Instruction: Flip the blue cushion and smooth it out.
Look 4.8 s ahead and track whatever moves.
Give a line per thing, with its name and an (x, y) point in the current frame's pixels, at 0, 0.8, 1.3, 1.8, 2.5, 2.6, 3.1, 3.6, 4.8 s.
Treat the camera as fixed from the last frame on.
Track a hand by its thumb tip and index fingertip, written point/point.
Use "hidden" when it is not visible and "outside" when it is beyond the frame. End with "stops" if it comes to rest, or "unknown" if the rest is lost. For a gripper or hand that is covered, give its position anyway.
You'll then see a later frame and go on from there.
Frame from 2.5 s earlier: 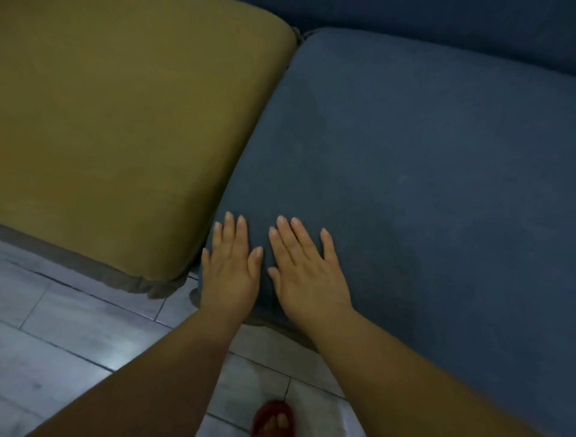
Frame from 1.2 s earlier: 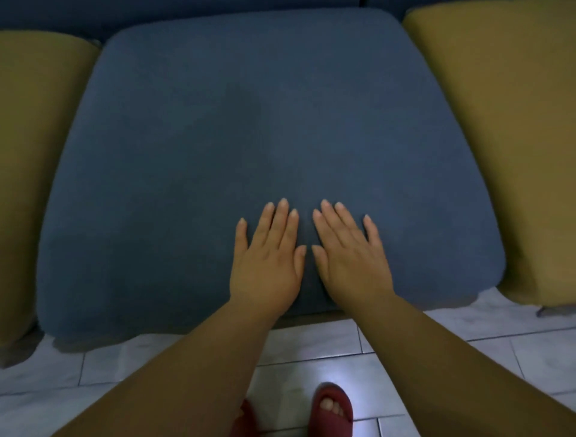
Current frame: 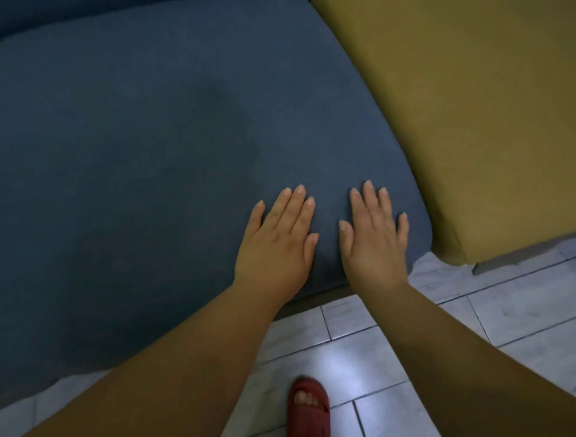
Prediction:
blue seat cushion with cream mesh underside: (171, 153) (171, 153) (163, 150) outside hidden hidden hidden outside outside
left hand: (310, 231)/(304, 201) (181, 363)/(154, 307) (138, 368)/(126, 354) unknown
right hand: (344, 218)/(354, 187) (244, 310)/(225, 305) (230, 335)/(218, 342) unknown

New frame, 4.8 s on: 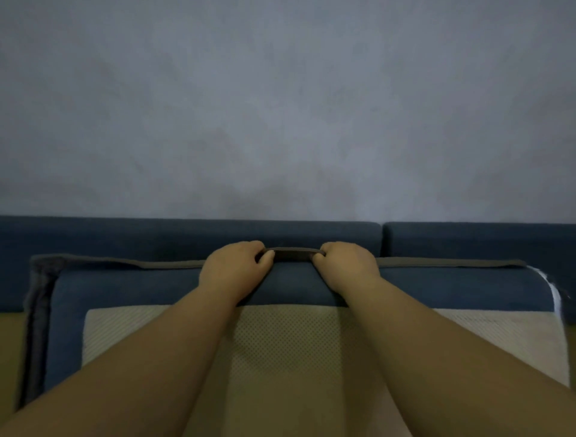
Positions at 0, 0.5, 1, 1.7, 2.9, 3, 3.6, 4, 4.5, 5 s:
blue seat cushion with cream mesh underside: (295, 374) (293, 348) (286, 370) (289, 396) (292, 404) stops
left hand: (271, 248)/(261, 260) (280, 261)/(275, 270) (273, 309)/(263, 305) (282, 336)/(273, 323) (223, 334)/(212, 318) (221, 338)/(212, 324) (244, 344)/(238, 326) (263, 347)/(257, 327) (296, 347)/(291, 329) (318, 334)/(313, 316)
right hand: (318, 251)/(326, 266) (310, 265)/(314, 264) (292, 315)/(298, 300) (298, 336)/(305, 321) (239, 330)/(245, 308) (233, 344)/(237, 324) (251, 341)/(256, 321) (275, 339)/(281, 320) (301, 346)/(304, 328) (331, 331)/(337, 312)

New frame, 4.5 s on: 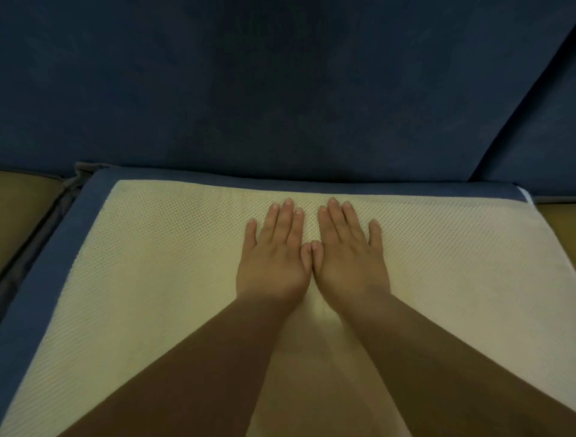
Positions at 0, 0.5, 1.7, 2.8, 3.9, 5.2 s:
left hand: (306, 238)/(296, 202) (365, 215)/(353, 174) (473, 261)/(463, 219) (470, 357)/(454, 295) (237, 402)/(232, 338) outside/(54, 385)
right hand: (318, 237)/(326, 202) (400, 209)/(423, 163) (488, 255)/(498, 225) (485, 361)/(494, 314) (272, 418)/(288, 345) outside/(108, 398)

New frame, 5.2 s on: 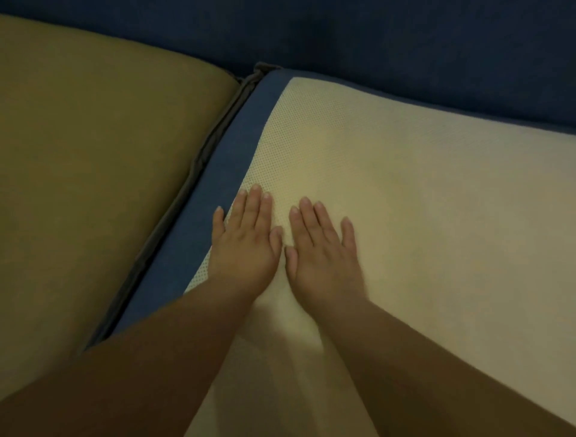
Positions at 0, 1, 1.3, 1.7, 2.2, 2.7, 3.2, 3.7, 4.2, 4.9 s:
left hand: (273, 225)/(261, 191) (366, 319)/(359, 264) (418, 330)/(410, 268) (537, 371)/(534, 310) outside outside outside outside outside outside/(277, 406)
right hand: (291, 244)/(298, 207) (402, 326)/(417, 272) (467, 347)/(493, 291) outside outside outside outside outside outside outside

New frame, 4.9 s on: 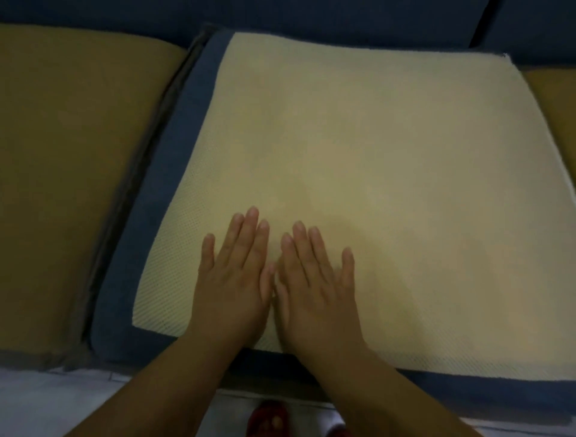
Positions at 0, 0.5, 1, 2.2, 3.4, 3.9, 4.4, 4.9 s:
blue seat cushion with cream mesh underside: (356, 194) (356, 194) (356, 194) (356, 194) (356, 194) (360, 191) (420, 100) (489, 47)
left hand: (266, 257)/(259, 219) (217, 273)/(208, 247) (163, 273)/(151, 247) (348, 328)/(333, 277) (285, 406)/(286, 378) (276, 421)/(286, 415) unknown
right hand: (283, 279)/(293, 235) (245, 296)/(252, 258) (187, 294)/(193, 256) (370, 331)/(382, 282) (362, 385)/(355, 381) (378, 412)/(382, 425) unknown

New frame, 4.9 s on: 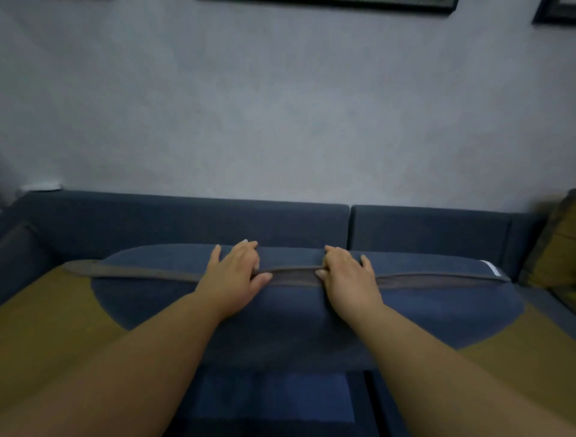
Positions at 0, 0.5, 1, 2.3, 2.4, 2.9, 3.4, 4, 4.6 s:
blue seat cushion with cream mesh underside: (301, 302) (294, 299) (289, 301) (295, 289) (298, 281) (300, 259) (292, 262) (286, 283) (285, 305)
left hand: (269, 274)/(254, 272) (269, 267)/(265, 233) (264, 259)/(273, 239) (268, 209)/(260, 215) (272, 205)/(268, 209) (277, 202)/(273, 206) (274, 211)/(272, 217) (275, 246)/(272, 249) (274, 292)/(272, 283)
right hand: (321, 264)/(325, 258) (296, 267)/(303, 231) (294, 261)/(291, 236) (300, 206)/(309, 214) (306, 207)/(314, 214) (303, 201)/(305, 210) (299, 211)/(302, 219) (293, 247)/(297, 246) (284, 294)/(294, 282)

